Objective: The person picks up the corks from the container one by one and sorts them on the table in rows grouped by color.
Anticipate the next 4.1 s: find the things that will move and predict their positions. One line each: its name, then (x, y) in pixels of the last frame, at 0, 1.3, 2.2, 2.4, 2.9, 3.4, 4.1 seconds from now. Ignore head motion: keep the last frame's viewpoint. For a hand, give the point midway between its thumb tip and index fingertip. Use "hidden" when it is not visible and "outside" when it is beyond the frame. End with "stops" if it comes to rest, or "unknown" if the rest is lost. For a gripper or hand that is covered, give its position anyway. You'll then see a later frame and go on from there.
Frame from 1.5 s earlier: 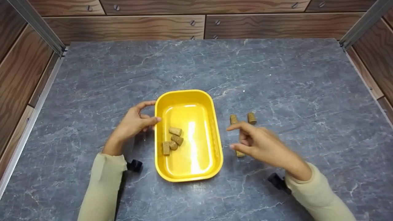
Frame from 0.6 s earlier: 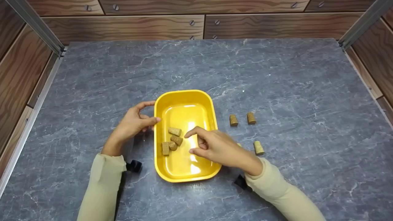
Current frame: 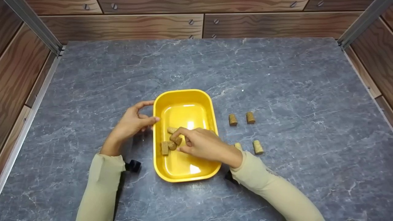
dark brown cork: (172, 145) (176, 154) (171, 156) (172, 156) (177, 148) (194, 132) (239, 111)
right hand: (183, 146) (180, 153) (180, 162) (179, 159) (183, 150) (199, 137) (243, 116)

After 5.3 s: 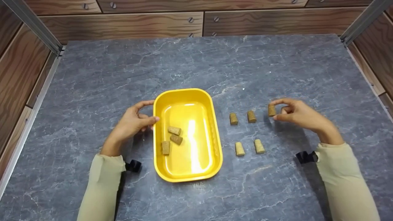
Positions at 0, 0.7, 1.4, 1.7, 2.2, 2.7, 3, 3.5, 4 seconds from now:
right hand: (274, 114) (272, 118) (272, 118) (275, 117) (268, 109) (245, 113) (225, 118) (195, 128) (185, 137)

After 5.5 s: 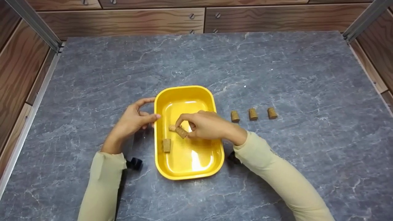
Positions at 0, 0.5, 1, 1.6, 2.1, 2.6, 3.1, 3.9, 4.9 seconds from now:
dark brown cork: (182, 132) (199, 118) (230, 105) (279, 99) (290, 106) (291, 111) stops
right hand: (189, 134) (205, 122) (235, 110) (282, 104) (293, 110) (294, 115) (293, 116) (286, 106) (211, 112)

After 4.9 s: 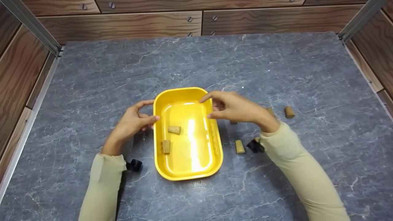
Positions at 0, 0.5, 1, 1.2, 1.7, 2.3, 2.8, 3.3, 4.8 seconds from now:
light tan cork: (174, 130) (174, 130) (174, 130) (174, 130) (174, 129) (176, 130) (190, 114) (242, 105) (279, 141)
right hand: (209, 113) (186, 122) (182, 127) (182, 128) (184, 131) (184, 131) (197, 118) (247, 110) (284, 144)

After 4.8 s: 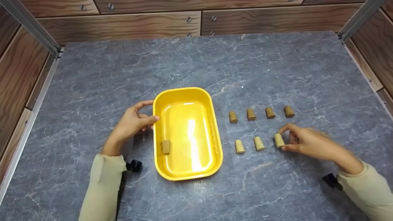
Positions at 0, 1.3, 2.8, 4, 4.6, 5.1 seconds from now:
light tan cork: (166, 147) (166, 147) (166, 147) (172, 153) (175, 155) (176, 155)
right hand: (284, 144) (281, 132) (182, 141) (180, 153) (184, 154) (182, 156)

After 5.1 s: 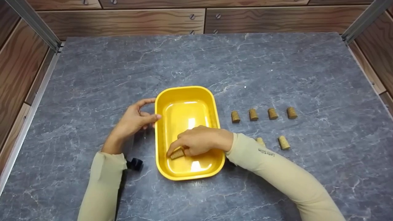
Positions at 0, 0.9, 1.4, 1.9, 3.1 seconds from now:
light tan cork: (177, 154) (196, 143) (249, 127) (306, 123) (305, 139)
right hand: (183, 156) (201, 146) (253, 130) (310, 127) (306, 142)

